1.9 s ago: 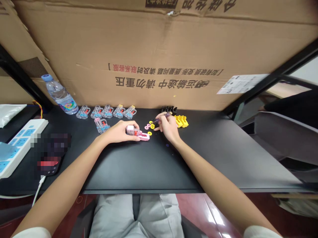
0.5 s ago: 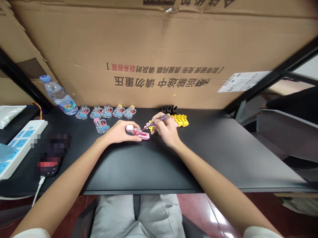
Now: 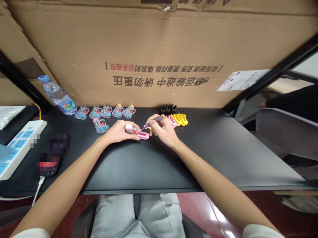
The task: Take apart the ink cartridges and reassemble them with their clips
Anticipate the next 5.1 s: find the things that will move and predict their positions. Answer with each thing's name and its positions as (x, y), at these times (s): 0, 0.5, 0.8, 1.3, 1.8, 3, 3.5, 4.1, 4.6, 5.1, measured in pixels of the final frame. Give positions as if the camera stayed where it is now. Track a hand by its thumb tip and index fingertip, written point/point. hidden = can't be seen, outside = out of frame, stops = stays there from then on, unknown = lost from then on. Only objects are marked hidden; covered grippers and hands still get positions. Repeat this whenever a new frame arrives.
clear ink cartridge with pink cap: (131, 130) (131, 130) (131, 136) (128, 127) (124, 125) (127, 127) (127, 127) (128, 127) (122, 116) (118, 109)
pink plastic clip: (143, 136) (143, 136) (145, 142) (141, 132) (134, 126) (136, 125) (136, 125) (136, 125) (133, 115) (132, 109)
small dark screwdriver: (155, 121) (161, 115) (162, 116) (161, 116) (158, 118) (150, 125) (148, 127) (149, 124) (147, 125) (153, 122)
left hand: (141, 139)/(140, 132) (141, 141)/(141, 130) (141, 146)/(141, 138) (138, 136)/(133, 131) (133, 130)/(128, 128) (132, 130)/(133, 126) (132, 130)/(133, 125) (134, 130)/(133, 126) (131, 121)/(126, 115) (129, 113)/(121, 108)
right hand: (148, 121)/(148, 125) (153, 112)/(153, 120) (154, 114)/(154, 121) (154, 115)/(154, 121) (151, 117)/(150, 121) (145, 127)/(141, 127) (142, 128)/(137, 128) (141, 125)/(140, 127) (139, 126)/(139, 129) (146, 125)/(146, 130)

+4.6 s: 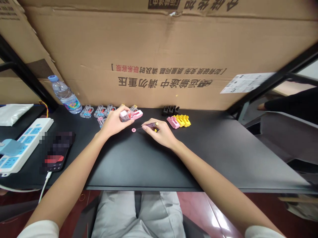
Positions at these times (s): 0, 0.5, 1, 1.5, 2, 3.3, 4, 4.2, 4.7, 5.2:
clear ink cartridge with pink cap: (126, 116) (123, 109) (130, 111) (138, 115) (139, 116) (133, 120) (130, 122) (128, 123) (125, 125) (122, 128)
pink plastic clip: (136, 114) (135, 109) (142, 116) (143, 124) (145, 130) (169, 126) stops
small dark screwdriver: (150, 125) (156, 122) (162, 114) (151, 123) (155, 123) (196, 106) (202, 113) (194, 117) (192, 119) (192, 119)
left hand: (134, 120)/(130, 115) (133, 113)/(125, 108) (136, 114)/(135, 109) (141, 121)/(139, 119) (141, 123)/(139, 123) (135, 121)/(139, 115) (133, 124)/(136, 119) (133, 125)/(134, 123) (138, 130)/(139, 122) (129, 134)/(126, 133)
right hand: (143, 126)/(142, 128) (149, 125)/(149, 130) (158, 113)/(154, 115) (144, 125)/(144, 126) (147, 124)/(147, 126) (187, 103)/(194, 113) (199, 104)/(194, 108) (191, 113)/(189, 115) (194, 109)/(190, 106) (153, 119)/(149, 115)

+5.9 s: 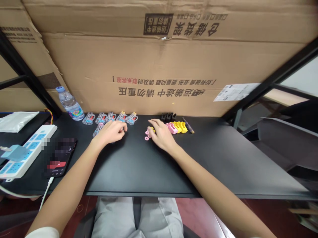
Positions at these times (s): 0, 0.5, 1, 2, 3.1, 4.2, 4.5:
left hand: (120, 131)/(125, 132) (131, 133)/(133, 136) (139, 135)/(139, 125) (141, 142)/(133, 128) (141, 146)/(132, 130) (139, 143)/(136, 131) (97, 124)/(110, 114)
right hand: (150, 126)/(148, 120) (137, 135)/(138, 125) (147, 126)/(145, 117) (142, 142)/(149, 129) (148, 145)/(151, 130) (149, 137)/(150, 125) (185, 124)/(160, 118)

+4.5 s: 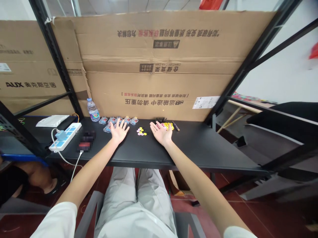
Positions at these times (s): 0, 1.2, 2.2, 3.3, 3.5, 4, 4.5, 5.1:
pink plastic clip: (159, 128) (159, 128) (159, 128) (144, 129) (143, 131) (140, 130) stops
left hand: (113, 119)/(120, 116) (124, 119)/(122, 122) (125, 117)/(124, 123) (142, 131)/(142, 121) (142, 134)/(143, 124) (141, 133)/(143, 122) stops
right hand: (170, 121)/(154, 119) (153, 122)/(151, 124) (165, 117)/(164, 119) (144, 125)/(144, 130) (144, 126)/(143, 130) (144, 125)/(143, 130) (143, 134)/(143, 134) (143, 137)/(143, 136)

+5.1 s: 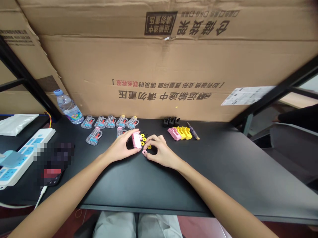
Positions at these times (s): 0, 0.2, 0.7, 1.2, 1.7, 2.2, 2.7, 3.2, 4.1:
pink plastic clip: (136, 140) (136, 141) (141, 148) (141, 147) (141, 148) (141, 147) (141, 148) (136, 141) (139, 146)
small pink ring: (145, 152) (145, 154) (144, 143) (144, 143) (145, 144) hidden hidden hidden hidden
left hand: (139, 149)/(140, 130) (139, 149)/(141, 131) (141, 154)/(148, 136) (141, 153)/(148, 136) (141, 153)/(149, 138) (140, 152)/(147, 139) (140, 154)/(144, 140) (137, 153)/(134, 135) (137, 151)/(142, 140)
right hand: (144, 153)/(144, 152) (144, 154)/(145, 154) (144, 144)/(145, 144) (144, 143)/(143, 141) (143, 143)/(142, 144) (143, 143)/(142, 144) (145, 141)/(144, 145) (140, 150)/(138, 150) (145, 156)/(141, 158)

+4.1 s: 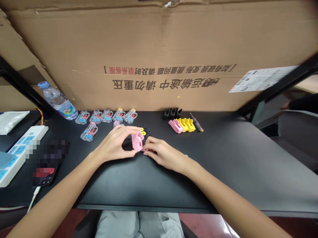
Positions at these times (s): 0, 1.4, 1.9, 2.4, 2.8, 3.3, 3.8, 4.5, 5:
pink plastic clip: (137, 141) (137, 141) (138, 142) (138, 141) (138, 141) (139, 141) (138, 141) (144, 138) (142, 137)
small pink ring: (146, 153) (144, 137) (144, 137) (144, 137) (143, 138) hidden hidden hidden hidden
left hand: (135, 146)/(140, 134) (133, 144)/(141, 135) (134, 143)/(140, 135) (135, 143)/(142, 136) (134, 141)/(143, 135) (134, 141)/(143, 137) (134, 142)/(143, 136) (141, 145)/(145, 140) (137, 142)/(142, 145)
right hand: (144, 151)/(140, 154) (142, 139)/(142, 135) (142, 138)/(140, 133) (141, 142)/(138, 134) (142, 141)/(139, 135) (144, 136)/(140, 132) (141, 142)/(139, 132) (147, 137)/(145, 133) (151, 136)/(144, 131)

